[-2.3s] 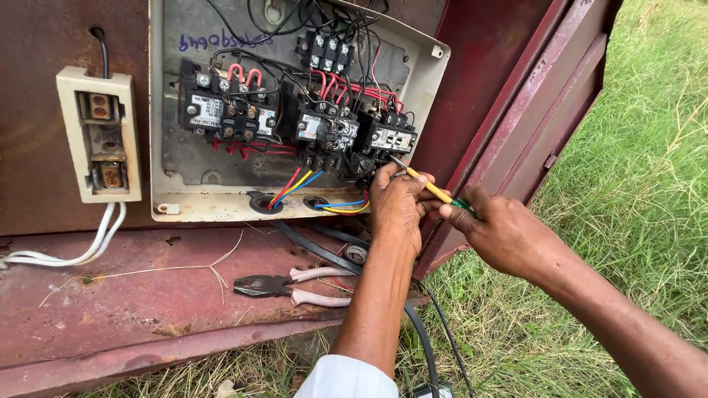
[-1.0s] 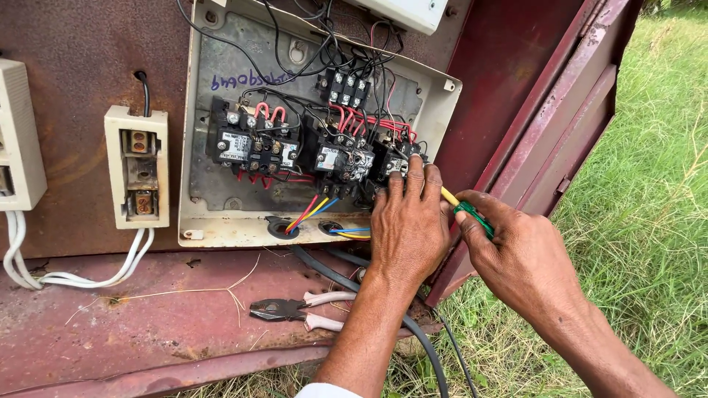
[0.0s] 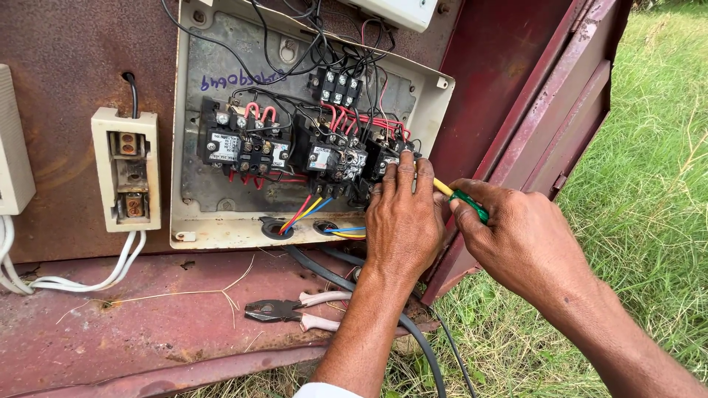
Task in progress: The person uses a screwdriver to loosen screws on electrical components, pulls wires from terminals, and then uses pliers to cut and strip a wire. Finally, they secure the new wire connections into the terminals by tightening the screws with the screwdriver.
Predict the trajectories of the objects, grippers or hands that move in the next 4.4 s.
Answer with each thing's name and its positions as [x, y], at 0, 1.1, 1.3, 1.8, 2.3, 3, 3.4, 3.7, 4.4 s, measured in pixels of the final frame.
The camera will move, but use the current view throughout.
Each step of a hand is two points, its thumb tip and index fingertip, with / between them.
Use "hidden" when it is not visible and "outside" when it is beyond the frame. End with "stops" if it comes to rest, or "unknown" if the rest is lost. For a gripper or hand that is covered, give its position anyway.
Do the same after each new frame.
green-handled screwdriver with yellow shaft: [446, 190] [446, 181] [469, 177] [476, 181] [466, 177] [455, 171] [459, 174] [452, 173] [451, 182]
left hand: [440, 196]/[422, 159] [444, 189]/[423, 155] [494, 210]/[481, 168] [500, 205]/[486, 202] [522, 209]/[504, 205] [483, 172]/[459, 172] [478, 188]/[461, 182] [478, 180]/[458, 178] [471, 176]/[454, 179]
right hand: [453, 204]/[460, 187] [469, 183]/[476, 173] [486, 132]/[492, 132] [497, 130]/[478, 146] [489, 144]/[474, 154] [526, 175]/[504, 215] [581, 142]/[536, 201] [542, 155]/[519, 191] [566, 159]/[517, 201]

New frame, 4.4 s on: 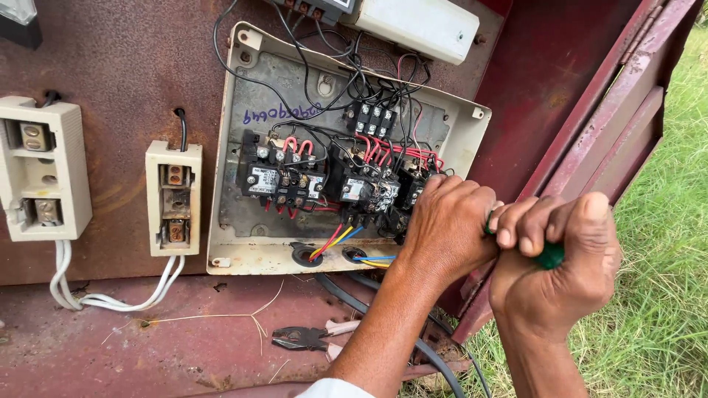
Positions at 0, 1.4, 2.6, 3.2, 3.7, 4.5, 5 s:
green-handled screwdriver with yellow shaft: [482, 220] [460, 258] [464, 219] [468, 217] [438, 207] [463, 205] [465, 207]
left hand: [503, 213]/[485, 216] [452, 251]/[449, 239] [482, 233]/[465, 222] [482, 226]/[468, 217] [391, 218]/[349, 170] [391, 210]/[346, 163] [411, 193]/[348, 167]
right hand: [612, 209]/[555, 247] [591, 284]/[522, 299] [639, 224]/[548, 259] [627, 198]/[552, 251] [553, 234]/[510, 259] [649, 232]/[554, 259] [639, 224]/[563, 253]

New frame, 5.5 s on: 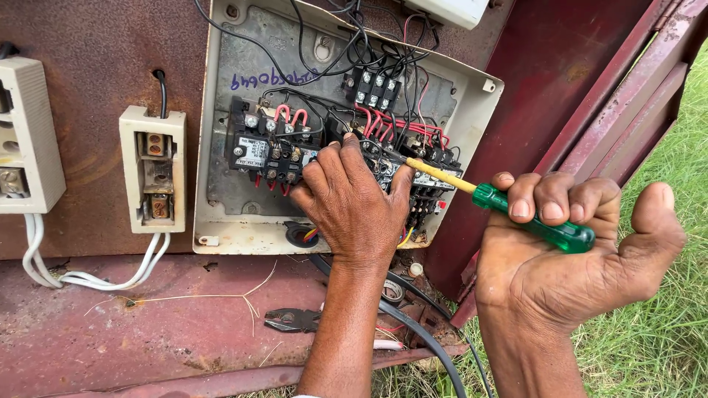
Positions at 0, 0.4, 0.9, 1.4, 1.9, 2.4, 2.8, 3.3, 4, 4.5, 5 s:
green-handled screwdriver with yellow shaft: [471, 189] [460, 182] [452, 187] [435, 193] [445, 195] [445, 195] [451, 195] [443, 190] [458, 202] [437, 306] [411, 302]
left hand: [411, 171]/[351, 140] [407, 187]/[349, 136] [402, 181]/[346, 131] [405, 175]/[350, 136] [407, 175]/[353, 139] [394, 176]/[348, 147] [385, 171]/[352, 140] [387, 172]/[352, 136] [514, 214]/[493, 208] [472, 351]/[474, 332] [470, 351]/[437, 324]
right hand: [662, 206]/[576, 238] [612, 186]/[528, 228] [603, 231]/[536, 262] [524, 259]/[500, 279] [642, 254]/[532, 271] [569, 238]/[512, 264] [579, 233]/[512, 262] [555, 217]/[492, 254] [563, 200]/[506, 224] [430, 189]/[425, 165] [397, 179]/[397, 163]

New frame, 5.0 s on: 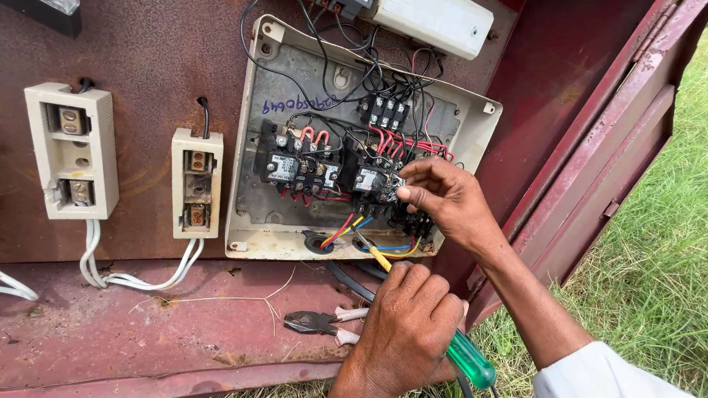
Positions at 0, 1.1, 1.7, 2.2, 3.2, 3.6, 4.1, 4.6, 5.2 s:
green-handled screwdriver with yellow shaft: [418, 303] [415, 288] [499, 212] [461, 159] [496, 247] [483, 247] [468, 256] [472, 251] [517, 245]
left hand: [472, 347]/[441, 322] [458, 316]/[444, 292] [527, 243]/[515, 204] [461, 181]/[454, 134] [397, 202]/[373, 172] [397, 204]/[376, 170] [397, 205]/[377, 172] [397, 205]/[373, 172] [444, 243]/[429, 199]
right hand: [404, 192]/[403, 178] [416, 187]/[408, 177] [538, 237]/[547, 219] [486, 189]/[505, 165] [554, 271]/[573, 264] [527, 276]/[551, 266] [487, 289]/[504, 269] [493, 276]/[510, 261] [552, 265]/[562, 256]

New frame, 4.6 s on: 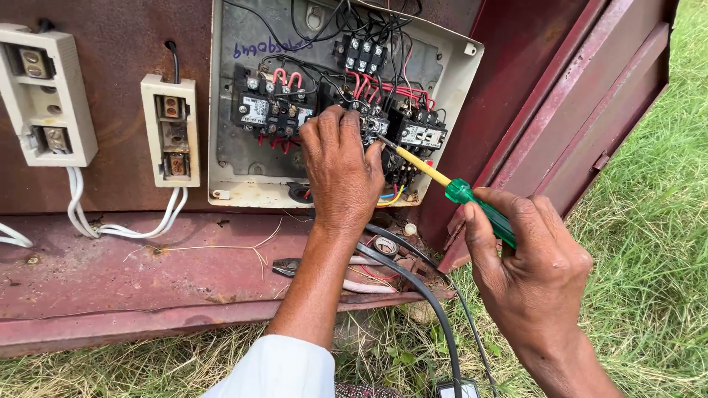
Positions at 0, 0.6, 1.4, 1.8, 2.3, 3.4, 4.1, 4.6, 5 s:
green-handled screwdriver with yellow shaft: [446, 182] [495, 181] [495, 170] [449, 188] [394, 168] [384, 158] [378, 215] [394, 193] [402, 193]
left hand: [380, 147]/[355, 112] [430, 187]/[415, 143] [425, 183]/[417, 150] [273, 138]/[231, 99] [273, 130]/[258, 100] [285, 141]/[214, 81] [320, 202]/[313, 210] [296, 140]/[298, 143] [320, 167]/[324, 165]
right hand: [465, 207]/[482, 191] [528, 198]/[539, 191] [528, 189]/[541, 183] [499, 208]/[514, 202] [442, 188]/[457, 178] [422, 182]/[446, 173] [416, 231]/[427, 223] [436, 216]/[444, 207] [443, 215]/[454, 206]

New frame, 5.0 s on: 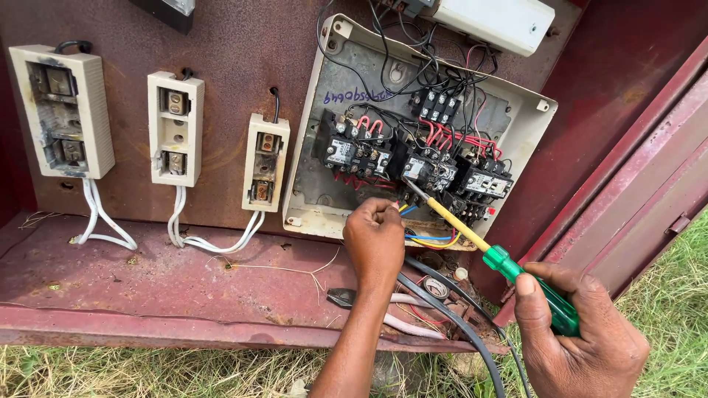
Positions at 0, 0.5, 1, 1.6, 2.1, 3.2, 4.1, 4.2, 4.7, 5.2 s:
green-handled screwdriver with yellow shaft: [482, 245] [485, 239] [478, 209] [519, 153] [515, 147] [509, 140] [511, 131] [511, 123] [521, 128] [517, 118]
left hand: [393, 208]/[396, 206] [401, 225]/[391, 153] [394, 202]/[389, 173] [487, 172]/[510, 112] [505, 158]/[506, 122] [496, 152]/[498, 117] [497, 145]/[500, 114] [505, 142]/[502, 121] [511, 120]/[507, 117] [511, 123]/[513, 112]
right hand: [526, 274]/[538, 266] [530, 272]/[539, 263] [514, 242]/[530, 228] [540, 183]/[563, 168] [531, 182]/[551, 159] [520, 170]/[541, 150] [543, 140]/[535, 150] [555, 134]/[531, 163] [697, 114]/[598, 155] [636, 82]/[579, 149]

